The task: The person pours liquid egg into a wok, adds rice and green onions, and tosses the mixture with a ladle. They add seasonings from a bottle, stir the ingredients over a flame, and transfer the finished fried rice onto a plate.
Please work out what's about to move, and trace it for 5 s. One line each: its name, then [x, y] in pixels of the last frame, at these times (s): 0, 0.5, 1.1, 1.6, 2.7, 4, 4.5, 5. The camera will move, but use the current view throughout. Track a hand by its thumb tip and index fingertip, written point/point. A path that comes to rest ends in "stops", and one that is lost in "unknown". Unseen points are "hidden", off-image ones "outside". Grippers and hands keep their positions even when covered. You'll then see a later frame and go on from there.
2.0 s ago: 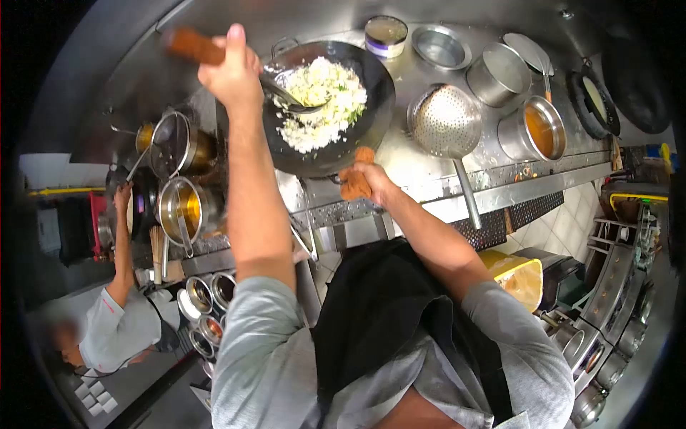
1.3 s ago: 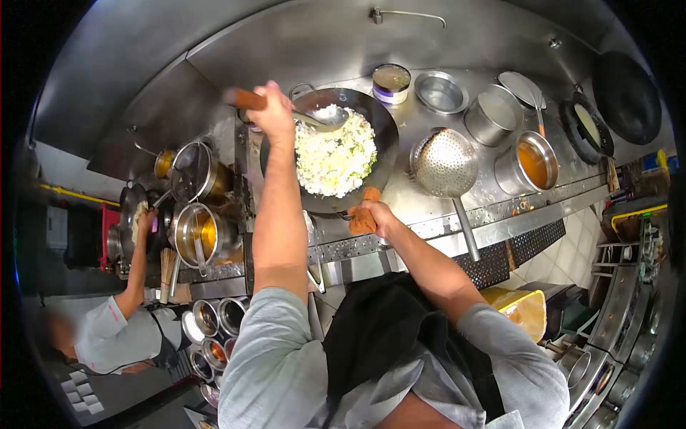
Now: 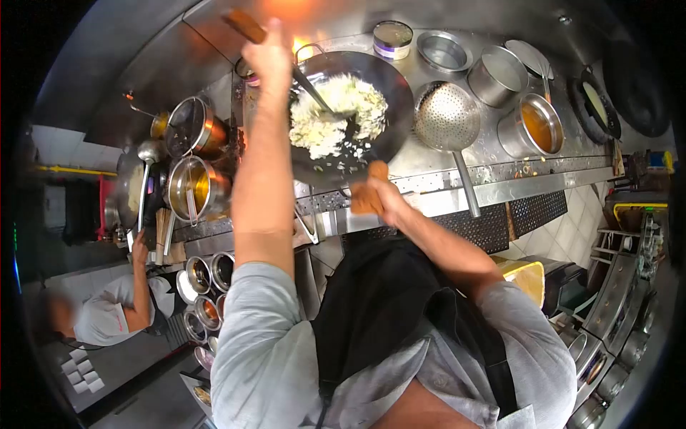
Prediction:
black wok: [343, 119] [330, 101] [329, 98] [332, 99] [330, 99] [343, 134] [336, 121] [331, 101]
metal ladle with wooden handle: [296, 73] [299, 81] [297, 71] [284, 51] [273, 80] [248, 91] [262, 72] [286, 85]
orange cloth: [368, 193] [358, 162] [359, 160] [360, 160] [362, 159] [389, 218] [374, 190] [359, 160]
left hand: [276, 15]/[275, 29] [292, 28]/[289, 42] [287, 25]/[284, 40] [269, 11]/[268, 25] [250, 42]/[250, 55] [215, 36]/[218, 54] [221, 1]/[221, 23] [270, 41]/[270, 58]
right hand: [366, 181]/[358, 182] [355, 147]/[346, 152] [357, 150]/[350, 152] [357, 147]/[349, 151] [358, 147]/[351, 151] [381, 197]/[371, 195] [371, 175]/[363, 179] [356, 145]/[347, 150]

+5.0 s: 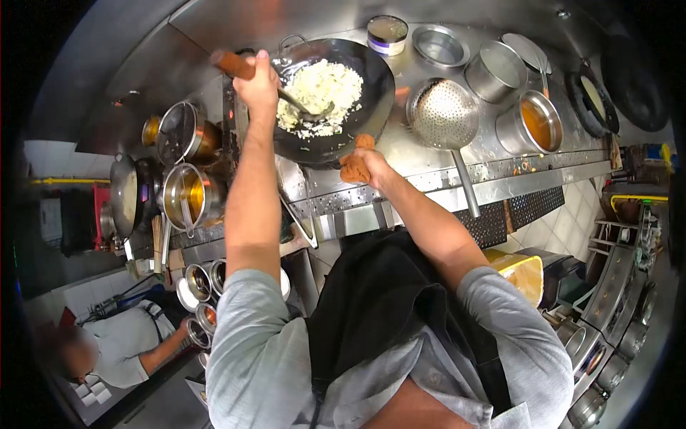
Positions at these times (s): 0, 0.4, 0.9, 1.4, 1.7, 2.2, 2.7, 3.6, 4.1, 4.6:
black wok: [326, 103] [324, 98] [318, 96] [320, 95] [323, 99] [339, 137] [339, 137] [339, 123] [328, 101] [317, 102]
metal ladle with wooden handle: [279, 92] [278, 74] [275, 61] [280, 68] [264, 82] [246, 84] [240, 107] [246, 84] [284, 87] [280, 71]
orange cloth: [356, 163] [357, 164] [356, 164] [357, 164] [358, 163] [387, 220] [379, 211] [375, 194] [360, 167] [415, 214]
left hand: [259, 46]/[259, 64] [256, 20]/[257, 36] [255, 22]/[258, 37] [252, 22]/[254, 35] [234, 35]/[235, 48] [205, 33]/[209, 52] [203, 41]/[206, 68] [201, 19]/[203, 50] [276, 41]/[268, 55] [264, 27]/[262, 44]
right hand: [353, 149]/[344, 153] [353, 148]/[345, 152] [353, 149]/[345, 154] [352, 149]/[344, 153] [354, 151]/[347, 155] [379, 205]/[372, 198] [371, 196]/[366, 191] [374, 181]/[366, 180] [360, 152]/[355, 157] [417, 199]/[408, 204]

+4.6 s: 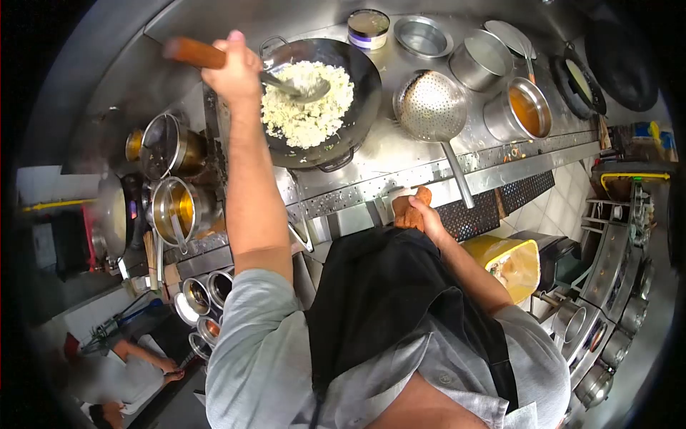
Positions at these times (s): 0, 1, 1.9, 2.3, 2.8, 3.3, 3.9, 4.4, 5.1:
black wok: [312, 103] [312, 103] [312, 103] [312, 103] [306, 102] [327, 134] [326, 141] [324, 128] [326, 138]
metal ladle with wooden handle: [263, 76] [271, 68] [240, 95] [253, 103] [262, 80] [248, 79] [227, 124] [260, 127] [210, 108]
orange cloth: [409, 210] [408, 210] [399, 205] [359, 180] [343, 165] [370, 210] [372, 210] [353, 185] [382, 218]
left hand: [243, 30]/[242, 48] [243, 28]/[247, 40] [202, 56]/[204, 67] [240, 51]/[244, 71] [233, 29]/[235, 41] [211, 25]/[211, 39] [186, 51]/[185, 74] [211, 73]/[215, 92] [162, 61]/[170, 85]
right hand: [411, 195]/[402, 201] [412, 194]/[401, 200] [403, 185]/[392, 196] [361, 152]/[352, 171] [337, 153]/[330, 158] [365, 196]/[359, 192] [368, 195]/[362, 190] [356, 178]/[351, 175] [376, 200]/[367, 196]

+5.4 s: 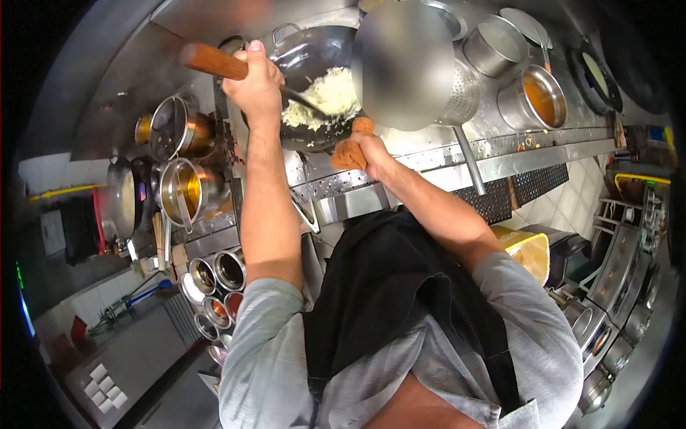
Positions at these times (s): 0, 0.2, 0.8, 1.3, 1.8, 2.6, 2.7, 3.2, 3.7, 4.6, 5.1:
black wok: [325, 88] [315, 80] [307, 83] [307, 83] [307, 83] [307, 83] [307, 83] [303, 105] [308, 100] [318, 98] [314, 86]
metal ladle with wooden handle: [279, 89] [248, 83] [259, 55] [271, 58] [234, 63] [285, 126] [289, 134] [264, 206] [282, 198] [280, 203] [297, 211]
orange cloth: [350, 149] [354, 150] [413, 193] [409, 190] [388, 180] [357, 150] [348, 145] [347, 165] [349, 161] [360, 161] [388, 185]
left hand: [249, 34]/[249, 59] [230, 36]/[230, 57] [246, 4]/[242, 22] [255, 15]/[254, 30] [204, 24]/[209, 39] [284, 135]/[282, 123] [274, 151]/[287, 139] [261, 253]/[254, 218] [279, 245]/[269, 214] [285, 262]/[270, 231] [306, 262]/[300, 254]
right hand: [348, 136]/[345, 138] [353, 132]/[351, 136] [420, 175]/[409, 182] [418, 170]/[405, 179] [397, 157]/[382, 169] [359, 124]/[351, 142] [346, 122]/[341, 135] [345, 152]/[336, 155] [350, 153]/[339, 157] [357, 144]/[347, 147] [377, 172]/[372, 174]

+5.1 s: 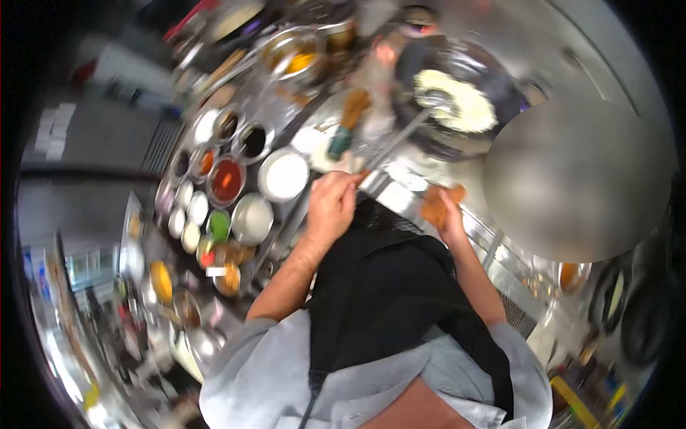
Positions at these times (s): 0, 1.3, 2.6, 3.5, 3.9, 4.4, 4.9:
black wok: [459, 99] [459, 99] [459, 99] [459, 99] [454, 102] [447, 124] [452, 123]
metal ladle with wooden handle: [391, 146] [390, 161] [390, 161] [407, 145] [385, 119] [389, 120] [404, 120]
orange cloth: [438, 205] [461, 239] [446, 234] [442, 168] [443, 163] [407, 211] [417, 207]
seasoning bottle with red cap: [228, 254] [334, 116] [241, 221] [233, 259] hidden hidden hidden
left hand: [351, 185]/[356, 175] [308, 135]/[298, 99] [259, 210]/[225, 209] [361, 183]/[359, 161] [328, 159]/[341, 133] [329, 160]/[348, 133] [338, 159]/[359, 130]
right hand: [444, 189]/[435, 188] [468, 232]/[463, 227] [453, 222]/[441, 222] [460, 151]/[442, 155] [451, 152]/[443, 149] [416, 197]/[412, 190] [429, 190]/[421, 183]

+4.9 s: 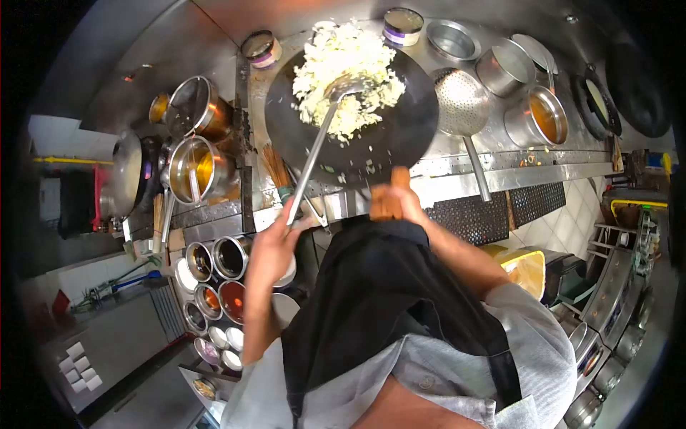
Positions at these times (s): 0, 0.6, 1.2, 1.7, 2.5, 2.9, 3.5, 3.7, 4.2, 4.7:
black wok: [352, 114] [353, 93] [347, 71] [347, 71] [344, 66] [350, 67] [356, 99] [357, 94] [360, 94] [368, 100]
metal ladle with wooden handle: [311, 161] [321, 156] [301, 28] [299, 56] [297, 30] [314, 30] [290, 45] [293, 64] [322, 75] [307, 59]
orange cloth: [388, 198] [378, 158] [413, 195] [415, 187] [368, 143] [367, 143] [381, 192] [377, 171] [371, 161] [384, 184]
left hand: [295, 230]/[289, 195] [291, 203]/[302, 201] outside [274, 26]/[273, 40] outside/[276, 8] outside/[290, 2] outside/[251, 8] outside/[256, 17] [287, 18]/[287, 35] [274, 8]/[275, 24]
right hand: [385, 178]/[374, 178] [380, 145]/[374, 146] [416, 177]/[411, 183] [425, 166]/[413, 177] [368, 127]/[363, 130] [366, 126]/[361, 130] [378, 171]/[369, 171] [377, 163]/[369, 161] [375, 151]/[366, 153] [384, 168]/[374, 169]

